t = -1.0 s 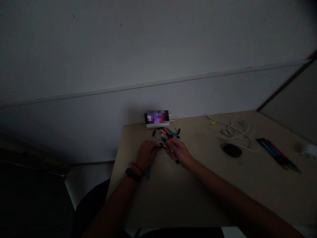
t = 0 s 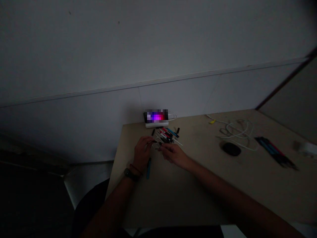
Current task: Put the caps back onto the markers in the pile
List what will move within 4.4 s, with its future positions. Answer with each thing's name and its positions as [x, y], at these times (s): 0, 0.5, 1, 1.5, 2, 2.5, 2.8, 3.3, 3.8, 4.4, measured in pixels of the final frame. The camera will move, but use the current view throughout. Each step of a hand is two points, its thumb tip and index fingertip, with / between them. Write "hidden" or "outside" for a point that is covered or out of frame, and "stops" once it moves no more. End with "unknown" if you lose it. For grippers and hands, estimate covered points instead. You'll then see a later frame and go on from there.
black marker cap: [150, 142] [152, 139] [152, 139] [151, 141] [151, 141] [156, 142] [159, 143] [161, 147] stops
left hand: [152, 142]/[155, 141] [152, 141]/[152, 139] [152, 141]/[150, 135] [150, 141]/[154, 140] [151, 145]/[158, 144] [152, 149]/[161, 146] [158, 148]/[162, 144] [161, 147]/[159, 145] [159, 145]/[159, 145] [162, 147]/[162, 146]
right hand: [159, 149]/[159, 154] [159, 148]/[158, 154] [159, 149]/[159, 154] [159, 149]/[158, 153] [159, 149]/[158, 154] [159, 149]/[159, 154] [160, 146]/[159, 150] [161, 145]/[162, 156] [167, 150]/[165, 147] [166, 151]/[166, 147]

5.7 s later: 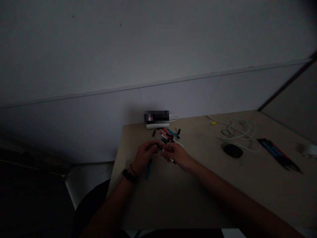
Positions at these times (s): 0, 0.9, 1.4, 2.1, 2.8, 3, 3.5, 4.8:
white marker with black ends: [166, 153] [163, 148] [162, 148] [161, 148] [164, 157] [165, 157] [163, 157] [185, 129]
black marker cap: [159, 146] [158, 146] [158, 145] [157, 145] [158, 149] [158, 149] hidden [184, 124]
left hand: [158, 146]/[161, 145] [157, 146]/[158, 144] [157, 145]/[158, 144] [155, 144]/[156, 142] [156, 148]/[160, 149] [155, 147]/[160, 146] [157, 148]/[161, 146] [152, 148]/[154, 146]
right hand: [159, 153]/[165, 152] [160, 149]/[161, 156] [161, 149]/[162, 156] [162, 148]/[164, 157] [161, 151]/[163, 161] [161, 150]/[163, 159] [159, 153]/[162, 160] [182, 131]/[186, 133]

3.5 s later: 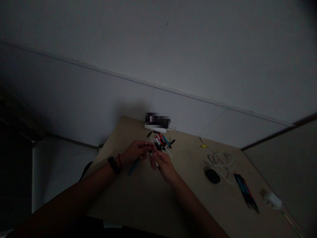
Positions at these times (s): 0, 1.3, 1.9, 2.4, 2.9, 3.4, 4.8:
white marker with black ends: [155, 159] [182, 141] [169, 148] [168, 148] [168, 147] [163, 151] [162, 149]
left hand: [152, 148]/[155, 148] [144, 147]/[146, 146] [144, 146]/[146, 146] [147, 146]/[149, 147] [154, 157]/[159, 151] [159, 167]/[165, 149] [148, 148]/[152, 145]
right hand: [153, 153]/[152, 161] [179, 141]/[181, 145] [166, 150]/[166, 151] [165, 151]/[166, 151] [165, 149]/[165, 149] [157, 153]/[157, 152] [162, 147]/[161, 146]

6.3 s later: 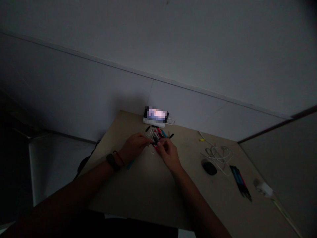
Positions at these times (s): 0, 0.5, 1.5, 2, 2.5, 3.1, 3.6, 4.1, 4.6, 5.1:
left hand: [149, 144]/[153, 142] [149, 144]/[153, 143] [148, 143]/[153, 145] [147, 140]/[152, 139] [148, 142]/[153, 143] [150, 144]/[153, 144] [150, 145]/[151, 142] [150, 143]/[152, 141] [147, 141]/[149, 142] [146, 139]/[148, 136]
right hand: [158, 143]/[159, 146] [159, 144]/[160, 151] [159, 141]/[158, 154] [161, 141]/[157, 144] [156, 145]/[156, 149] [157, 144]/[159, 152] [159, 144]/[159, 152] [157, 143]/[159, 152] [154, 145]/[155, 153] [159, 142]/[160, 150]

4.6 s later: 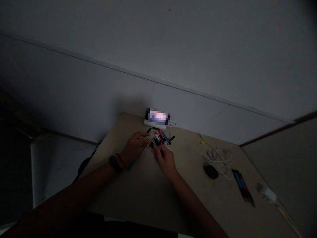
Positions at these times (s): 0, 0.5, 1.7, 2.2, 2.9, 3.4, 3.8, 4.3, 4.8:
white marker with black ends: [157, 147] [160, 144] [182, 141] [189, 139] [189, 140] [179, 130] stops
left hand: [147, 143]/[150, 145] [146, 141]/[149, 138] [153, 149]/[154, 149] [152, 149]/[153, 150] [152, 149]/[152, 151] [151, 150]/[152, 151] [152, 150]/[152, 151] [151, 149]/[152, 150] [149, 143]/[150, 144]
right hand: [155, 148]/[156, 155] [160, 144]/[160, 152] [181, 139]/[177, 140] [188, 138]/[193, 136] [183, 138]/[184, 139] [182, 138]/[182, 137] [182, 138]/[182, 137] [181, 138]/[181, 138] [187, 137]/[185, 138]

